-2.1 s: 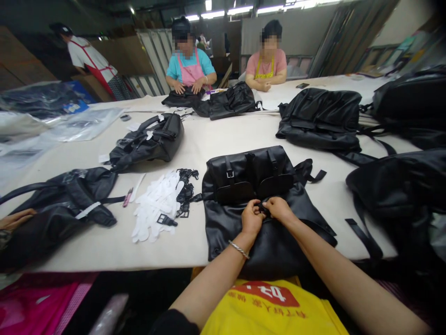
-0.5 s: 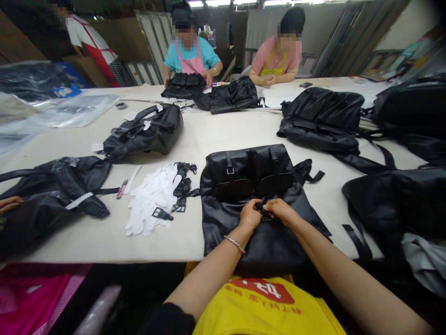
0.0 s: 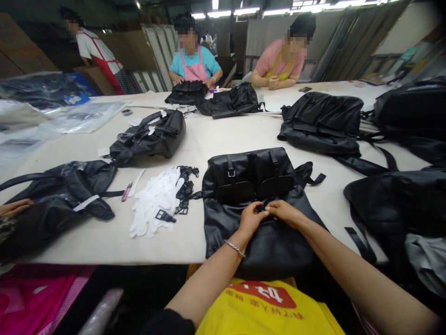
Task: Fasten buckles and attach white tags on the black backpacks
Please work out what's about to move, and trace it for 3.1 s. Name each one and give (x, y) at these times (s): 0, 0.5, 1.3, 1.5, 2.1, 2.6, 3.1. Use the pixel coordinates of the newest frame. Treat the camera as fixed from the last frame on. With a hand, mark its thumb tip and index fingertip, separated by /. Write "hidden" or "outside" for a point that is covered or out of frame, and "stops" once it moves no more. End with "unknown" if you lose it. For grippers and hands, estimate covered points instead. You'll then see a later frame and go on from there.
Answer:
black backpack: (258, 212) (258, 212) (259, 209) (258, 209) (261, 213) (271, 216) (269, 214)
left hand: (268, 214)/(263, 204) (265, 212)/(263, 205) (261, 207)/(254, 205) (260, 208)/(254, 205) (260, 206)/(255, 203) (240, 190)/(236, 176) (248, 178)/(247, 163)
right hand: (266, 209)/(267, 214) (264, 210)/(265, 211) (256, 198)/(258, 200) (256, 198)/(258, 198) (257, 194)/(258, 196) (312, 244)/(307, 236) (292, 245)/(288, 236)

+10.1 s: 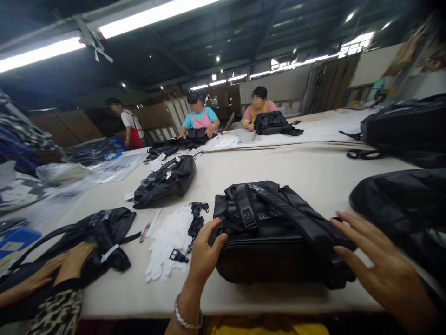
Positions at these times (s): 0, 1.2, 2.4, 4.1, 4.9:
black backpack: (277, 234) (281, 245) (278, 242) (268, 250) (303, 263)
left hand: (222, 234)/(219, 222) (241, 167)/(248, 173) (243, 223)/(246, 216) (259, 215)/(257, 210) (269, 199)/(264, 201)
right hand: (338, 250)/(333, 224) (250, 175)/(247, 178) (259, 153)/(252, 145) (260, 204)/(263, 202) (275, 178)/(269, 182)

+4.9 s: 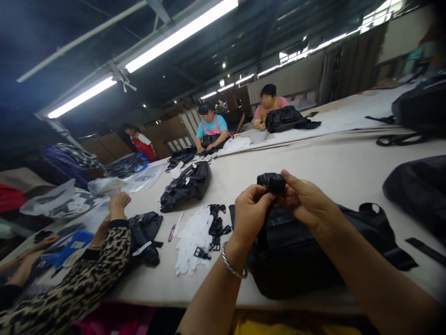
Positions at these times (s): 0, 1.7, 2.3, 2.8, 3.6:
black backpack: (310, 249) (300, 235) (301, 240) (299, 240) (290, 239)
left hand: (275, 194)/(271, 196) (279, 225)/(280, 218) (282, 219)/(282, 221) (272, 220)/(274, 220) (269, 231)/(267, 222)
right hand: (280, 174)/(275, 178) (298, 157)/(300, 150) (306, 160)/(308, 155) (300, 172)/(303, 170) (292, 264)/(287, 262)

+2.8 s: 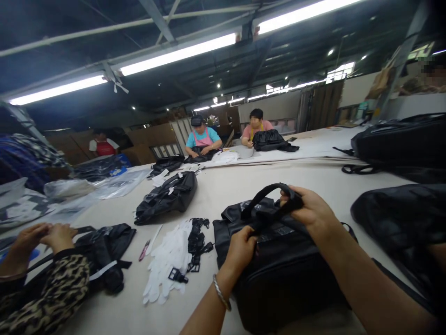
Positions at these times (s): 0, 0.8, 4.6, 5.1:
white tag strip: hidden hidden (211, 189) (225, 219)
left hand: (257, 238)/(259, 238) (253, 250)/(251, 241) unknown
right hand: (283, 192)/(286, 191) (276, 287)/(270, 285) (197, 186)/(203, 188) (206, 210)/(208, 218)

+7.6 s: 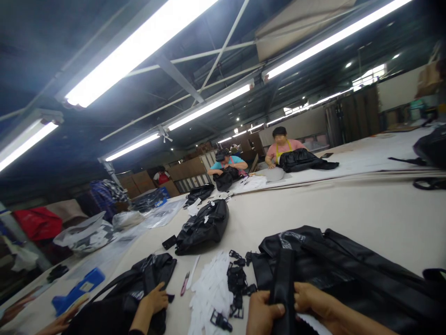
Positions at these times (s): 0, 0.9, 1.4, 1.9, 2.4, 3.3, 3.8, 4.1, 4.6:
black backpack: (334, 282) (340, 284) (340, 283) (355, 310) (349, 306) (347, 293) (352, 296) (354, 297) (356, 298)
white tag strip: (308, 321) (297, 311) (295, 310) (286, 300) (270, 292) (266, 289) (265, 289) (265, 287) (270, 285)
left hand: (286, 312)/(288, 302) (285, 308)/(280, 299) (285, 304)/(283, 299) (283, 306)/(282, 299) (279, 303)/(277, 292) (269, 299)/(257, 277) (268, 297)/(261, 282) unknown
right hand: (297, 312)/(278, 297) (292, 299)/(281, 296) (287, 301)/(288, 299) (293, 297)/(289, 299) (277, 293)/(280, 299) (274, 293)/(272, 296) (272, 290)/(270, 290) (272, 288)/(269, 288) (277, 289)/(269, 282)

